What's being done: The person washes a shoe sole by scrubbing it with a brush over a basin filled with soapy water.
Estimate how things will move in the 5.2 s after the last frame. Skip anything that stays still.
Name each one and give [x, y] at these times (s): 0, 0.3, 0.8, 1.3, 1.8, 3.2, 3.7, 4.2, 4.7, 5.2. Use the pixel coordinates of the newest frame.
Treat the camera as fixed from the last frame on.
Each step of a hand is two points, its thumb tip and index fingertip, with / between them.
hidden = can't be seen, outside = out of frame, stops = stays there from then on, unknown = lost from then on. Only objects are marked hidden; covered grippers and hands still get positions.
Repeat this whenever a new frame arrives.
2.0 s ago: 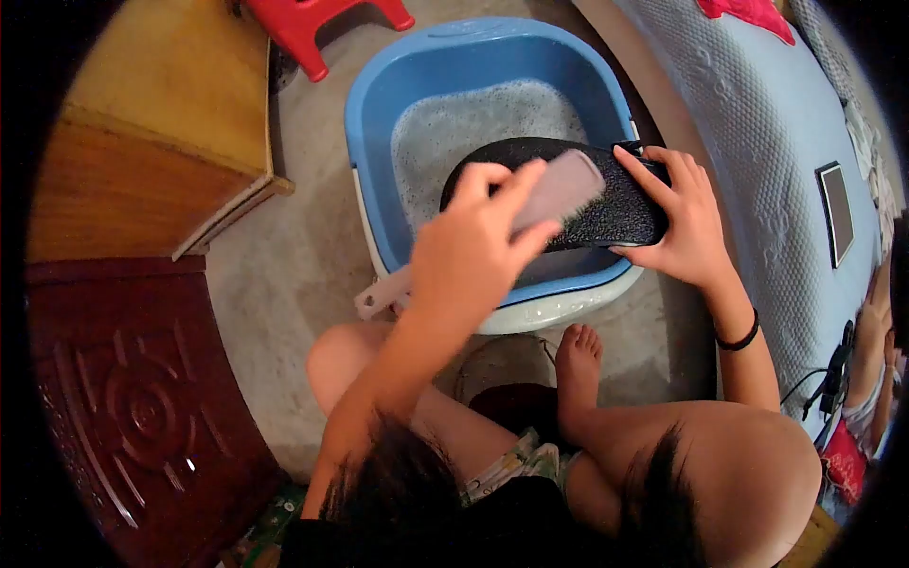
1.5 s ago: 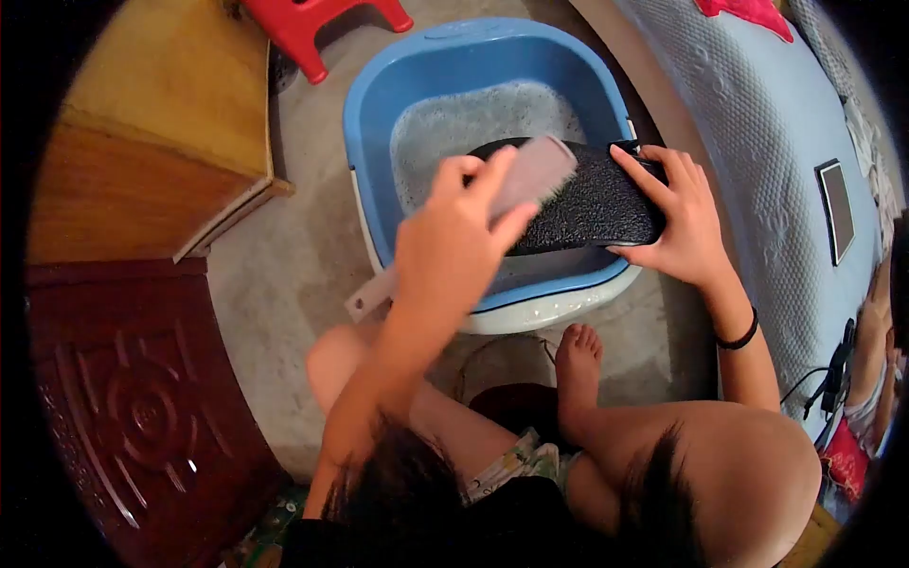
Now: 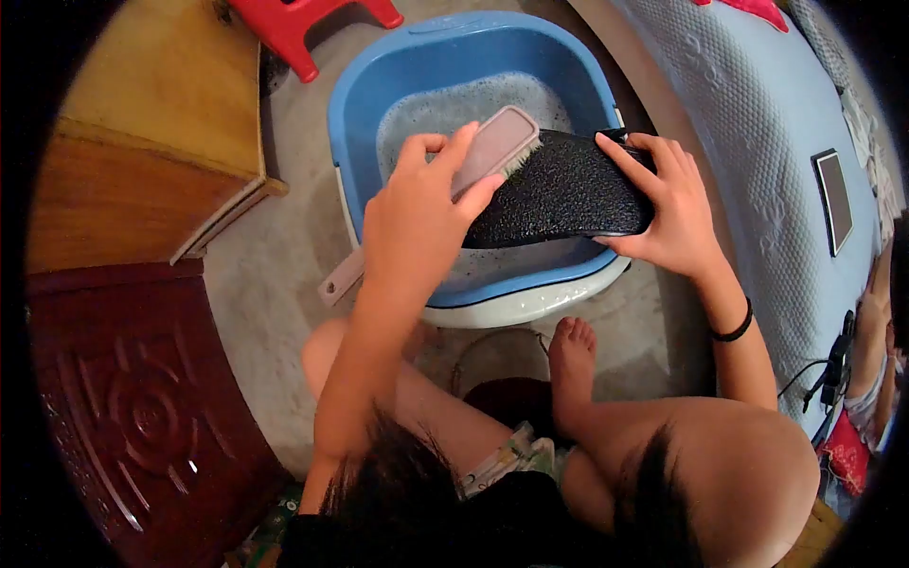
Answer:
pale pink long-handled scrub brush: [438, 202] [498, 240] [501, 239] [510, 240] [516, 237] [524, 253] [514, 243] [517, 243] [500, 230] [520, 222]
black shoe: [540, 187] [538, 181] [539, 179] [542, 179] [544, 178] hidden [543, 180] [544, 179] [546, 184] [562, 189]
left hand: [493, 182]/[469, 131] [566, 244]/[554, 179] [562, 233]/[551, 170] [571, 245]/[575, 178] [571, 243]/[575, 176] [575, 249]/[575, 187] [568, 236]/[568, 176] [569, 244]/[576, 178] [547, 225]/[542, 161] [552, 223]/[549, 160]

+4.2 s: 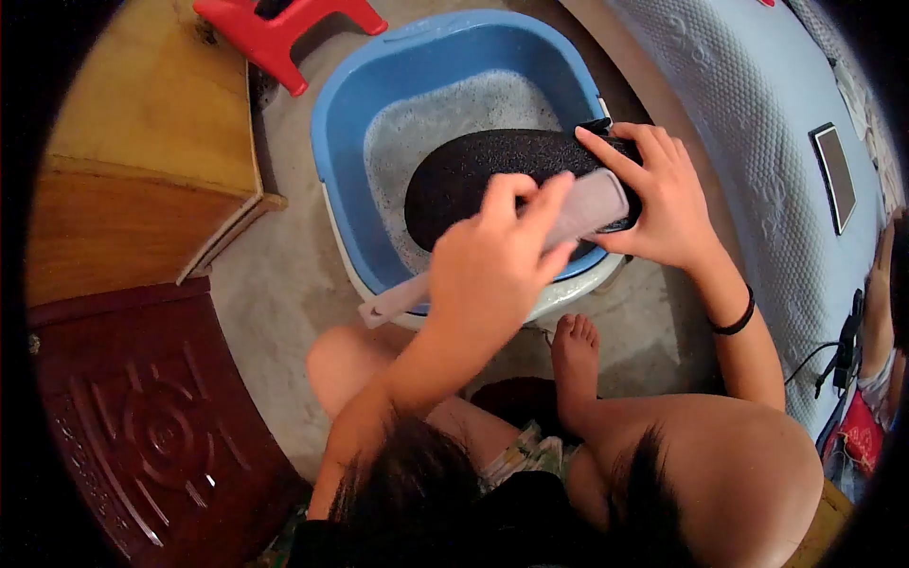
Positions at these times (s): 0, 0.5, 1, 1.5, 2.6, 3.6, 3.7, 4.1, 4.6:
pale pink long-handled scrub brush: [498, 247] [481, 235] [501, 225] [486, 219] [485, 226] [500, 234] [492, 223] [498, 218] [490, 215]
black shoe: [524, 179] [526, 183] [542, 187] [538, 187] [535, 189] [541, 188] [538, 188] [543, 184] [545, 184]
left hand: [553, 243]/[554, 176] [529, 226]/[518, 160] [534, 224]/[526, 159] [519, 215]/[512, 152] [524, 222]/[511, 158] [545, 239]/[540, 175] [528, 229]/[523, 166] [536, 225]/[529, 160] [528, 217]/[520, 152]

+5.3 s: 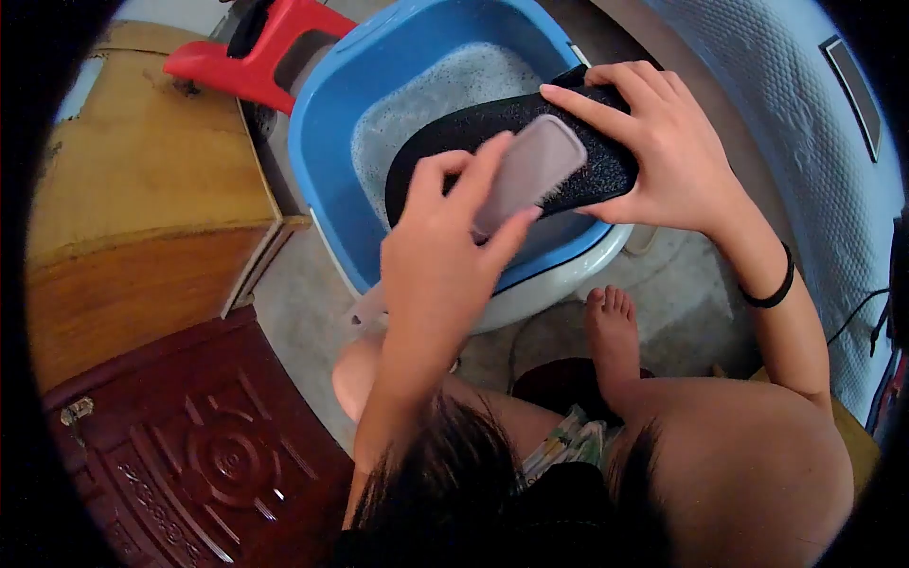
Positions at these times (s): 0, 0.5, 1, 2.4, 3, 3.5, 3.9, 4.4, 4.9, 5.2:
pale pink long-handled scrub brush: [479, 214] [459, 208] [430, 200] [457, 208] [461, 211] [490, 229] [409, 205] [489, 219] [457, 213] [502, 228]
left hand: [524, 215]/[504, 142] [504, 201]/[475, 130] [474, 184]/[445, 122] [498, 199]/[468, 131] [504, 201]/[470, 135] [541, 227]/[519, 153] [454, 178]/[418, 126] [536, 216]/[512, 146] [502, 199]/[476, 134] [550, 228]/[534, 153]

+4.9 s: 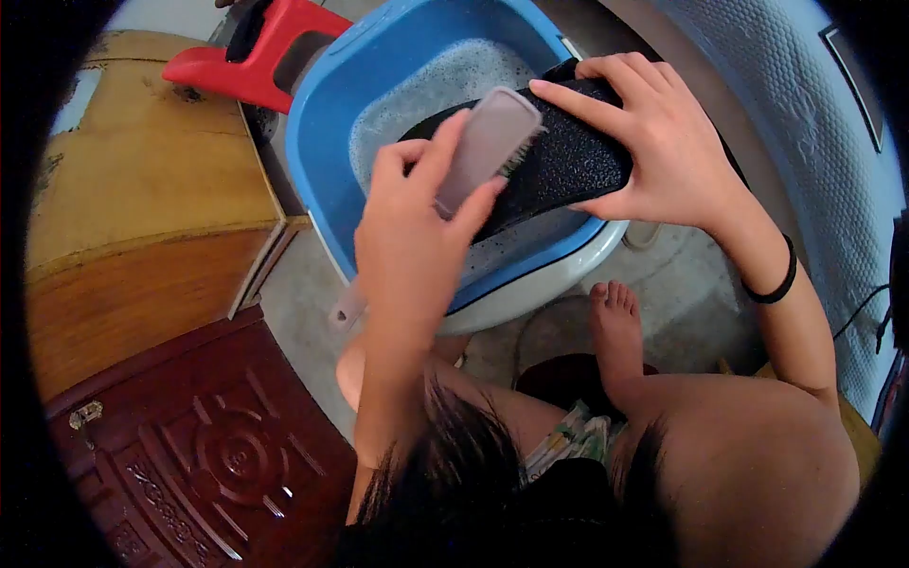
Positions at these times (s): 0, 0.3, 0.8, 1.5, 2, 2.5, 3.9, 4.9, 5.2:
pale pink long-handled scrub brush: [445, 200] [490, 214] [429, 200] [385, 193] [481, 207] [423, 192] [479, 232] [419, 205] [446, 212]
black shoe: [507, 156] [504, 151] [509, 163] [504, 160] [500, 148] [506, 154] [487, 167] [479, 158] [480, 154]
left hand: [491, 184]/[460, 120] [541, 213]/[520, 135] [475, 182]/[439, 120] [431, 166]/[393, 114] [530, 205]/[508, 128] [466, 167]/[426, 113] [531, 208]/[493, 146] [467, 167]/[421, 119] [519, 193]/[480, 126]
right hand: [586, 188]/[542, 90] [588, 186]/[542, 88] [585, 193]/[545, 96] [581, 190]/[543, 90] [585, 180]/[537, 81] [588, 183]/[537, 81] [565, 179]/[512, 90] [573, 177]/[515, 82] [579, 178]/[517, 83]

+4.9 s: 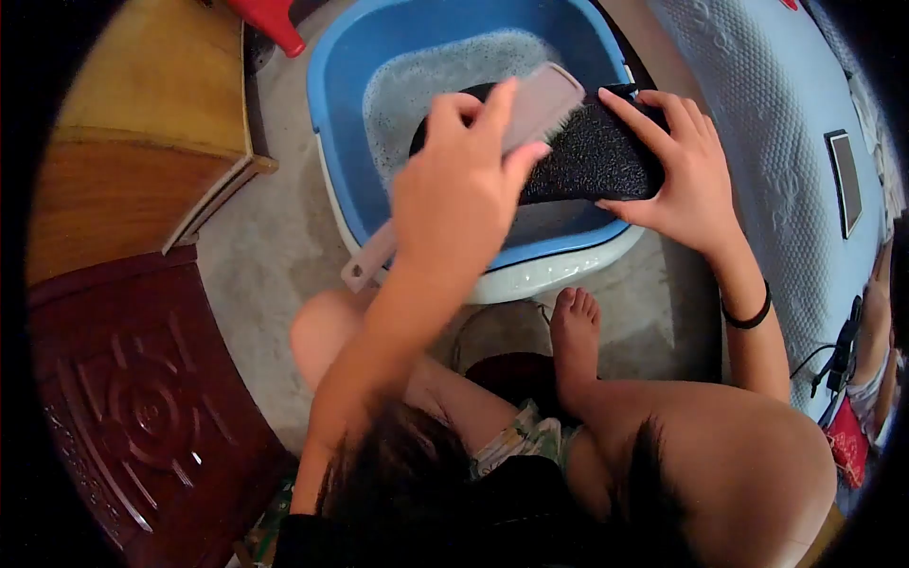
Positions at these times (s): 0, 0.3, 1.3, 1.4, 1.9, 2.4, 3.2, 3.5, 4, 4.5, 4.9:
pale pink long-handled scrub brush: [472, 170] [502, 186] [539, 212] [524, 201] [471, 164] [475, 165] [462, 161] [475, 168] [443, 157] [511, 190] [479, 161]
left hand: [535, 151]/[509, 90] [577, 190]/[567, 120] [604, 207]/[598, 136] [595, 197]/[581, 128] [531, 142]/[507, 85] [543, 151]/[517, 91] [522, 145]/[493, 87] [534, 158]/[515, 93] [503, 131]/[469, 77] [572, 192]/[555, 120] [537, 153]/[515, 88]
right hand: [612, 193]/[606, 96] [617, 195]/[609, 98] [614, 198]/[612, 97] [613, 196]/[610, 97] [619, 196]/[619, 88] [617, 196]/[620, 85] [617, 195]/[624, 83] [620, 196]/[627, 80] stops

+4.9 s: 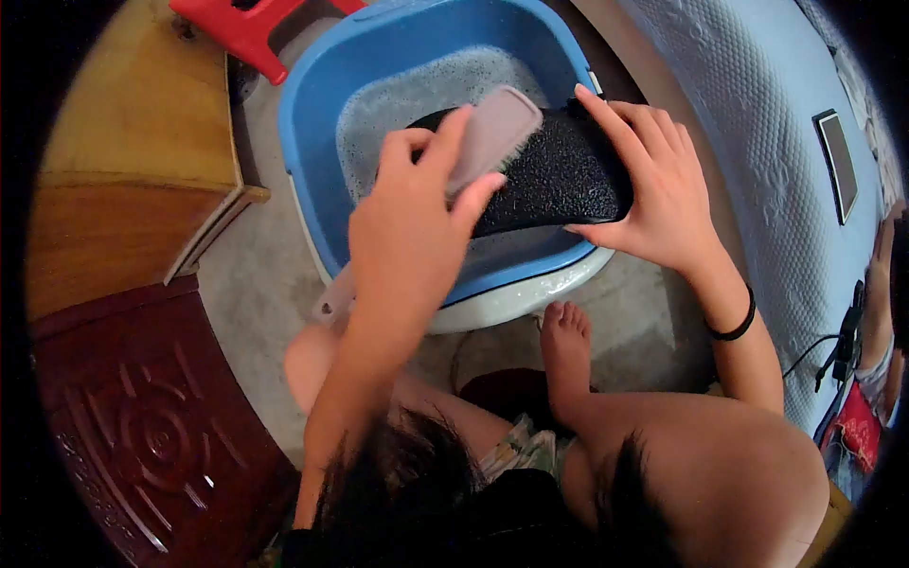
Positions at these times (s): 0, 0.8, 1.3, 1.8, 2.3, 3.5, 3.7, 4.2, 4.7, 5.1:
pale pink long-handled scrub brush: [435, 196] [476, 221] [409, 188] [428, 196] [437, 211] [468, 202] [462, 197] [471, 228] [469, 278] [472, 284]
black shoe: [507, 172] [502, 164] [504, 171] [504, 192] [502, 187] [512, 189] [504, 187] [514, 211] [510, 256] [510, 263]
blue and white plastic basin: [442, 148] [442, 148] [442, 148] [442, 148] [442, 148] [442, 148] [440, 147] [448, 162] [452, 194] [449, 199]
left hand: [492, 181]/[465, 117] [540, 221]/[529, 149] [467, 167]/[436, 108] [488, 190]/[468, 123] [496, 205]/[478, 132] [513, 288]/[528, 284] [500, 241]/[515, 235] [500, 229]/[515, 222] [500, 290]/[517, 283] [522, 348]/[538, 343]
right hand: [581, 218]/[581, 90] [582, 217]/[580, 92] [583, 217]/[582, 101] [582, 242]/[581, 122] [574, 237]/[576, 125] [567, 237]/[532, 153] [569, 236]/[532, 147] [572, 264]/[538, 176] [584, 313]/[556, 228] [582, 312]/[545, 232]

